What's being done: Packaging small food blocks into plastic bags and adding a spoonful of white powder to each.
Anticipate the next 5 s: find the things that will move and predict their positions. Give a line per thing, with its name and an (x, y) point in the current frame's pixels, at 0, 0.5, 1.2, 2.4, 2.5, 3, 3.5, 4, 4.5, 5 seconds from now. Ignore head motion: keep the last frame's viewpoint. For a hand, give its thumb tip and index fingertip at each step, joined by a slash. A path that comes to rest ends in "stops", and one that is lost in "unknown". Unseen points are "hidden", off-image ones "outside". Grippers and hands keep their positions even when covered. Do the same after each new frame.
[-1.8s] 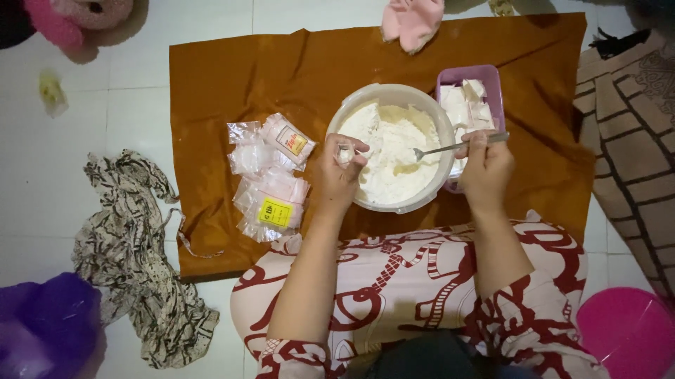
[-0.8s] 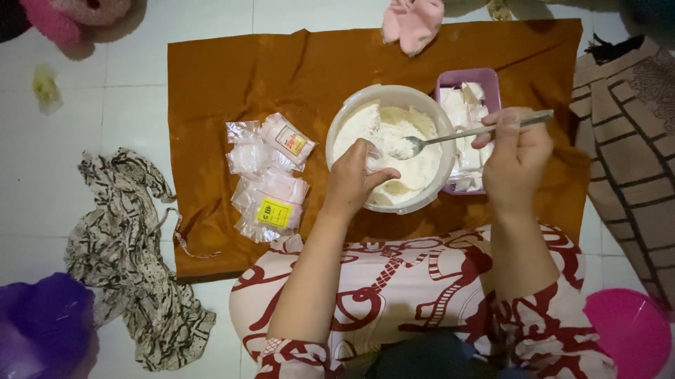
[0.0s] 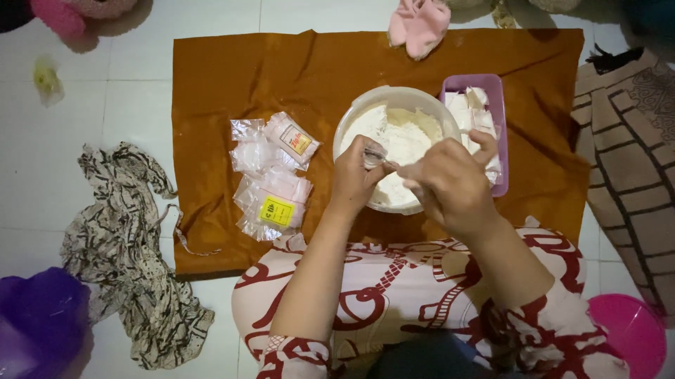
metal spoon: (399, 168) (428, 151) (423, 132) stops
small zip bag filled with white powder: (372, 158) (364, 156) (392, 169) (411, 153) (410, 155) (413, 152) (412, 152) (407, 152) stops
left hand: (401, 163)/(378, 151) (394, 157)/(370, 151) (413, 179)/(388, 158) (407, 170)/(401, 154) (410, 172)/(402, 154) (400, 150)/(403, 149) (399, 150)/(404, 152) (399, 151)/(403, 156) (392, 145)/(396, 148) (393, 146)/(398, 148)
right hand: (403, 179)/(401, 173) (428, 146)/(430, 147) (400, 176)/(402, 167) (431, 152)/(438, 140) (428, 154)/(435, 144) (429, 154)/(435, 147) (426, 154)/(430, 147) (416, 157)/(414, 152) (420, 150)/(422, 152) (422, 152)/(420, 157)

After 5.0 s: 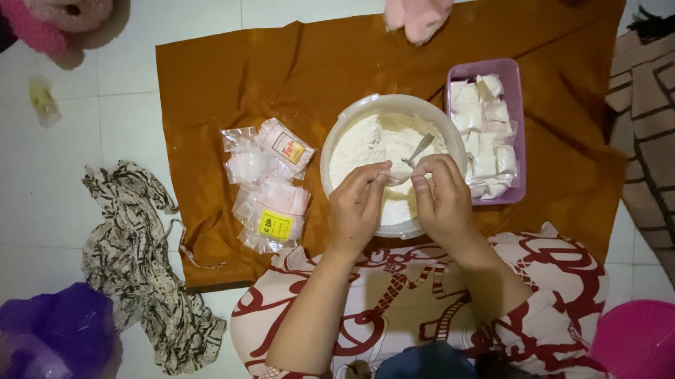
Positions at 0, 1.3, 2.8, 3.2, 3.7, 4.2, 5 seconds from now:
left hand: (382, 173)/(389, 174) (385, 174)/(386, 178) (392, 180)/(393, 181) (384, 176)/(386, 181) (395, 181)/(392, 183) (397, 182)/(393, 184) (378, 175)/(379, 181)
right hand: (418, 173)/(417, 177) (412, 177)/(411, 180) stops

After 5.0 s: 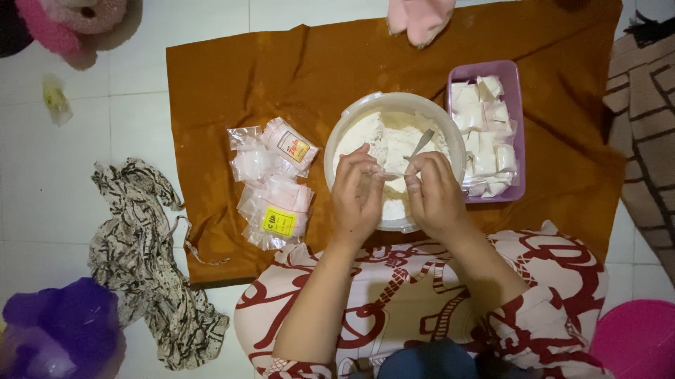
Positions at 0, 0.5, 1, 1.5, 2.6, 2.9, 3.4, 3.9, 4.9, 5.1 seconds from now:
left hand: (381, 170)/(381, 176) (377, 167)/(378, 173) (398, 177)/(396, 179) (397, 176)/(394, 179) (375, 171)/(378, 178) (374, 171)/(376, 176) (398, 176)/(397, 181) (387, 172)/(387, 179) (374, 167)/(379, 175) (374, 167)/(380, 174)

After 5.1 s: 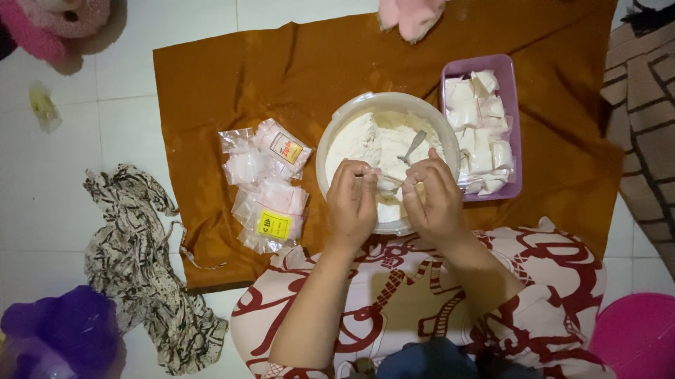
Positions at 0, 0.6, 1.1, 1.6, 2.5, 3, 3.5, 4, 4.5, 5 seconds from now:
left hand: (366, 171)/(372, 178) (402, 188)/(388, 165) (403, 191)/(390, 161) (396, 183)/(394, 179) (376, 173)/(381, 177) (377, 171)/(379, 177) (374, 171)/(377, 178) (367, 169)/(372, 177) (394, 179)/(390, 181) (393, 180)/(389, 183)

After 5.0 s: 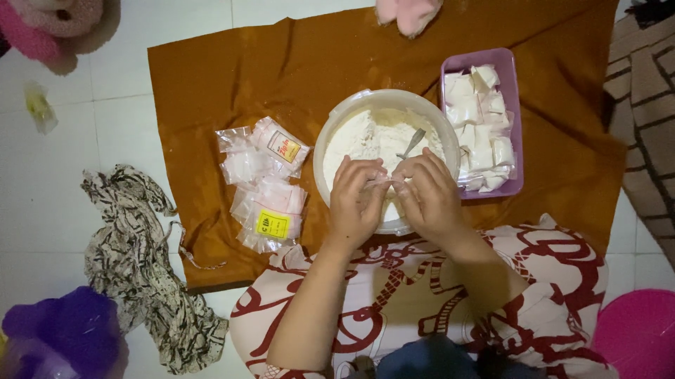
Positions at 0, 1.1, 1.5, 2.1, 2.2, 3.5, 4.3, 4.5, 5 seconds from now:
small zip bag filled with white powder: (388, 182) (499, 113) (485, 120) stops
small empty clear zip bag: hidden hidden hidden hidden hidden (368, 184) (384, 180) (389, 189) (389, 191)
left hand: (390, 180)/(387, 182) (351, 167)/(358, 171) (339, 169)/(344, 169) (273, 164)/(264, 164) (284, 162)/(275, 162) (354, 181)/(341, 185) (393, 198)/(395, 187) (407, 216)/(404, 176) (400, 204)/(396, 179)
right hand: (396, 183)/(398, 183) (514, 114)/(511, 114) (540, 116)/(556, 113) (414, 183)/(413, 176) (410, 185)/(411, 177) (411, 198)/(422, 160) (409, 189)/(424, 148) (407, 197)/(417, 153) (408, 198)/(414, 156)

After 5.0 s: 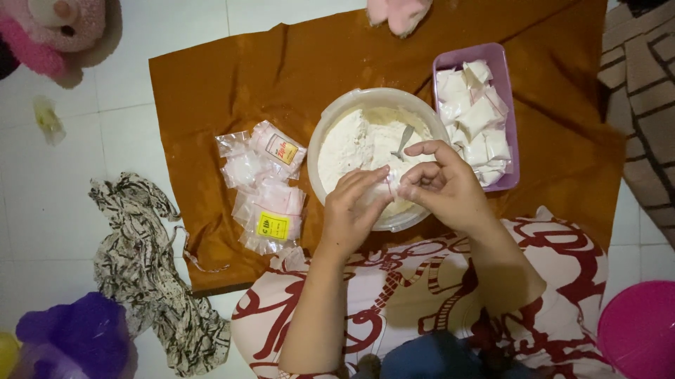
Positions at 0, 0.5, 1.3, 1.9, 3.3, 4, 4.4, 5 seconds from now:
small empty clear zip bag: (384, 185) (379, 187) (382, 188) (382, 188) (383, 181) (379, 173) stops
left hand: (395, 198)/(389, 173) (381, 184)/(375, 165) (384, 185)/(381, 172) (384, 184)/(381, 170) (399, 190)/(379, 169) (377, 191)/(373, 193) (363, 174)/(355, 143) (366, 171)/(363, 158)
right hand: (402, 192)/(407, 150) (408, 186)/(410, 149) (405, 190)/(406, 153) (405, 187)/(406, 154) (394, 184)/(396, 183) (401, 174)/(401, 177) (400, 178)/(414, 181) (416, 176)/(398, 176)

